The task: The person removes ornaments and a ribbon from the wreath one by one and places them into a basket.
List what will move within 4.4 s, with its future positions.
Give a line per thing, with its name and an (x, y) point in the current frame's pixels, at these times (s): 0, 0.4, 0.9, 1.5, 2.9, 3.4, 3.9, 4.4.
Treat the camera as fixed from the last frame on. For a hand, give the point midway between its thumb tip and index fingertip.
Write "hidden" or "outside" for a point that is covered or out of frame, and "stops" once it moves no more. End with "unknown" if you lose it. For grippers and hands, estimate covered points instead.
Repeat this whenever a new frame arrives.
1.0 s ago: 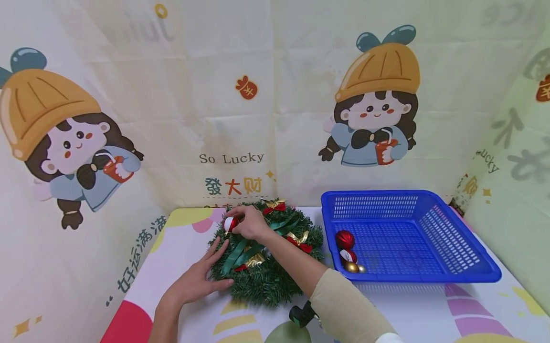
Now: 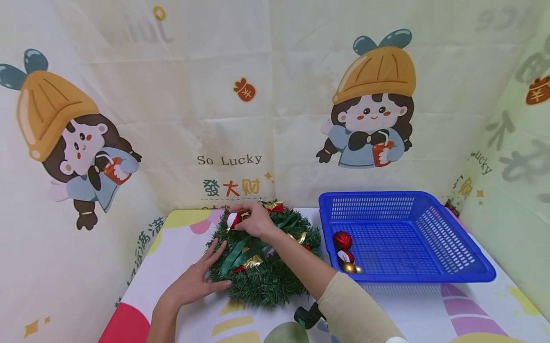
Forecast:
red and white ball ornament: (235, 220) (237, 220) (241, 218) (244, 215) (260, 213) (272, 211) (287, 211) (300, 211)
right hand: (230, 222) (234, 221) (238, 218) (241, 215) (259, 213) (273, 211) (287, 212) (301, 213)

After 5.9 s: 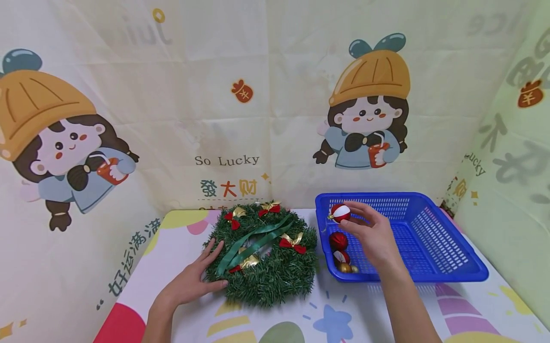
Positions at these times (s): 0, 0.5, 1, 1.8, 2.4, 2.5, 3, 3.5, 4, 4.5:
red and white ball ornament: (340, 213) (351, 214) (357, 215) (360, 218) (359, 222) (359, 222) (359, 232) (358, 241) (358, 251) (358, 254)
right hand: (345, 213) (356, 212) (361, 213) (364, 216) (362, 220) (362, 221) (359, 234) (359, 244) (359, 253) (358, 255)

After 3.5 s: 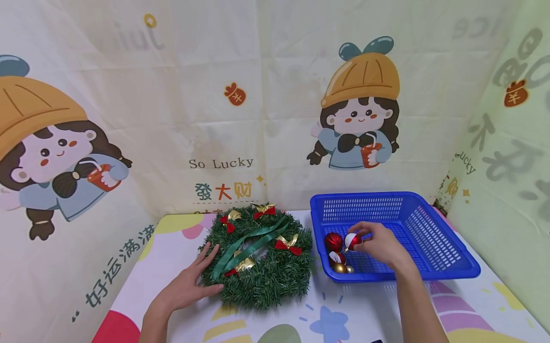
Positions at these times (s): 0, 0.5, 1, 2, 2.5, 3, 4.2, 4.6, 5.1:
red and white ball ornament: (352, 241) (353, 250) stops
right hand: (354, 244) (354, 253) (353, 255) (353, 256) (355, 253) (354, 241) (330, 221) (314, 225) (293, 220)

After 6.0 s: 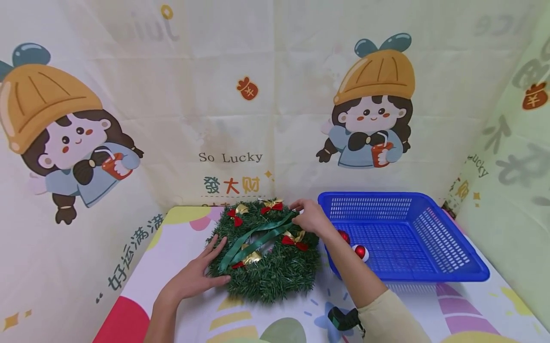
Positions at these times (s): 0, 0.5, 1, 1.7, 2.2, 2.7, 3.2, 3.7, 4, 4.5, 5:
green satin ribbon: (258, 232) (258, 232) (258, 233) (259, 234) (259, 234) (264, 234) (273, 229) (287, 224) (295, 219) (304, 215) (314, 209)
right hand: (290, 216) (289, 217) (291, 216) (291, 210) (291, 209) (299, 203) (306, 195) (319, 185) (329, 179) (341, 171) (354, 164)

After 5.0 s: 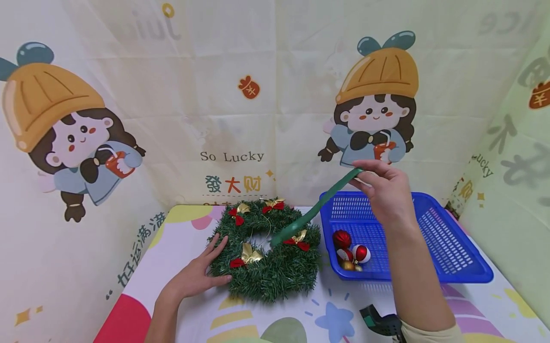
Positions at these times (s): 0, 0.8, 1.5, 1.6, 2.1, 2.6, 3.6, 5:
green satin ribbon: (315, 209) (351, 204) (367, 202) (369, 202) (368, 207) (369, 217) (358, 237) (345, 254)
right hand: (356, 164) (387, 156) (408, 153) (409, 153) (402, 163) (396, 176) (365, 202) (338, 246)

